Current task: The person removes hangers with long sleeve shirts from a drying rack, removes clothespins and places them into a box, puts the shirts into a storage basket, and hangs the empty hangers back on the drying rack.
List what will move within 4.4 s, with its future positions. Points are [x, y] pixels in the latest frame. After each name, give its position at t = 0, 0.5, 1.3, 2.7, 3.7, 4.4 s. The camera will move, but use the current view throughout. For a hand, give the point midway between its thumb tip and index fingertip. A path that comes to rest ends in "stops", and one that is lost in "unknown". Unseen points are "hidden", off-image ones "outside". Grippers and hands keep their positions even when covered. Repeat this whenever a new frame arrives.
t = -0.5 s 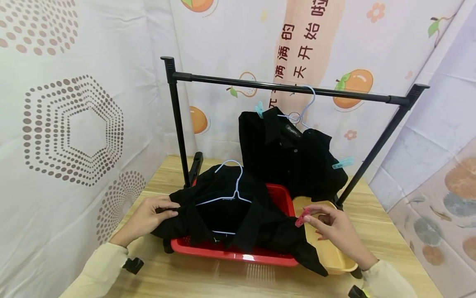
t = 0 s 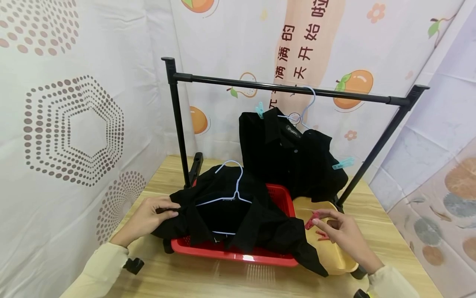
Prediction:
red clothespin: [312, 221] [315, 227] [320, 240] [328, 253] stops
light blue wire hanger: [236, 200] [236, 200] [236, 200] [236, 200] [236, 195] [220, 194]
left hand: [176, 213] [175, 213] [175, 213] [175, 213] [178, 209] [198, 195]
right hand: [313, 220] [315, 226] [315, 243] [313, 231] [301, 235] [286, 224]

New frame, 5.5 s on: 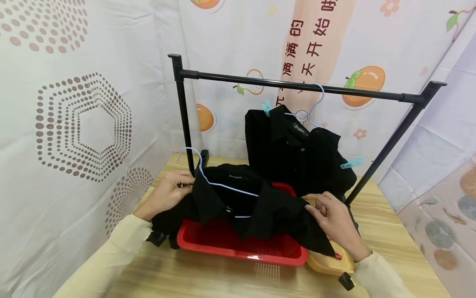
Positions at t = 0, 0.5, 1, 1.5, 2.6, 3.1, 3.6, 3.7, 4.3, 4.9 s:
black long sleeve shirt: [238, 205] [236, 205] [237, 203] [237, 200] [237, 201] [235, 198] stops
light blue wire hanger: [210, 186] [209, 187] [210, 186] [209, 182] [209, 182] [204, 179] [204, 178] [203, 177] [209, 181] [206, 177]
right hand: [306, 206] [287, 215] [294, 212] [286, 201] [285, 207] unknown

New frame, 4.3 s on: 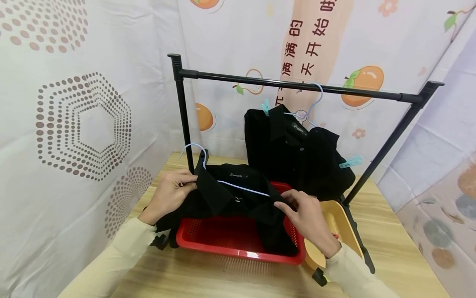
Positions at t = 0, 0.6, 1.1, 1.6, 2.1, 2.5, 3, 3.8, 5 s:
light blue wire hanger: [208, 180] [205, 176] [202, 175] [208, 175] [209, 177] [210, 179] [215, 182] [230, 185] [270, 183]
left hand: [196, 184] [193, 180] [193, 178] [198, 179] [198, 180] [199, 183] [203, 186] [207, 192] [199, 197]
right hand: [278, 204] [284, 204] [276, 211] [262, 214] [269, 205] [270, 200] [267, 205] [287, 206] [325, 209]

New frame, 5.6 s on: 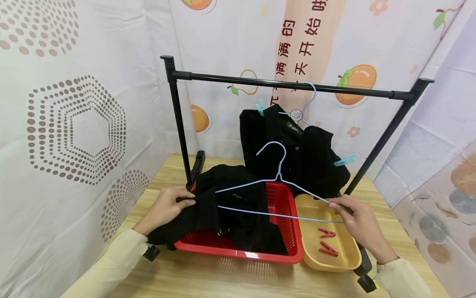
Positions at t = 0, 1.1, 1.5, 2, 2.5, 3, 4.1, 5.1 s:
light blue wire hanger: [278, 182] [302, 166] [312, 161] [329, 156] [358, 154] [389, 151] [456, 149] [393, 122]
left hand: [192, 202] [182, 213] [174, 224] stops
right hand: [330, 208] [348, 205] [357, 202] [375, 201] [405, 204] [435, 208] outside [436, 180]

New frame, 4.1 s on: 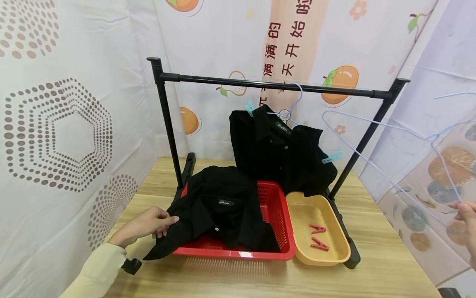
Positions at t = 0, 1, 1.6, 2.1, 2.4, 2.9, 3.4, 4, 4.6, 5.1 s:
light blue wire hanger: [432, 143] [375, 120] [358, 120] [352, 126] [353, 127] [346, 126] stops
right hand: [455, 206] [415, 173] [405, 168] [397, 172] [399, 173] [387, 183] [350, 195] [322, 205] [301, 213] [286, 223]

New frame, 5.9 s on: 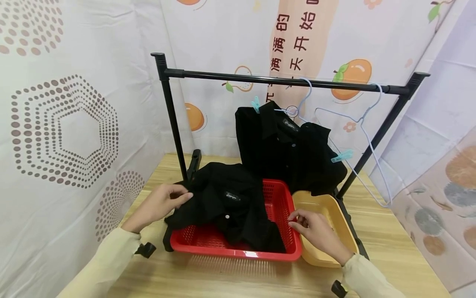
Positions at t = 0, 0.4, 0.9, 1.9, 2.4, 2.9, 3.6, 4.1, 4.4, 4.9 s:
left hand: [187, 201] [212, 220] [197, 208] [202, 176] [200, 172] [193, 168] [200, 242] [203, 217] [203, 189] [203, 177]
right hand: [289, 226] [289, 226] [288, 224] [261, 181] [259, 177] [267, 173] [270, 247] [265, 237] [271, 198] [269, 190]

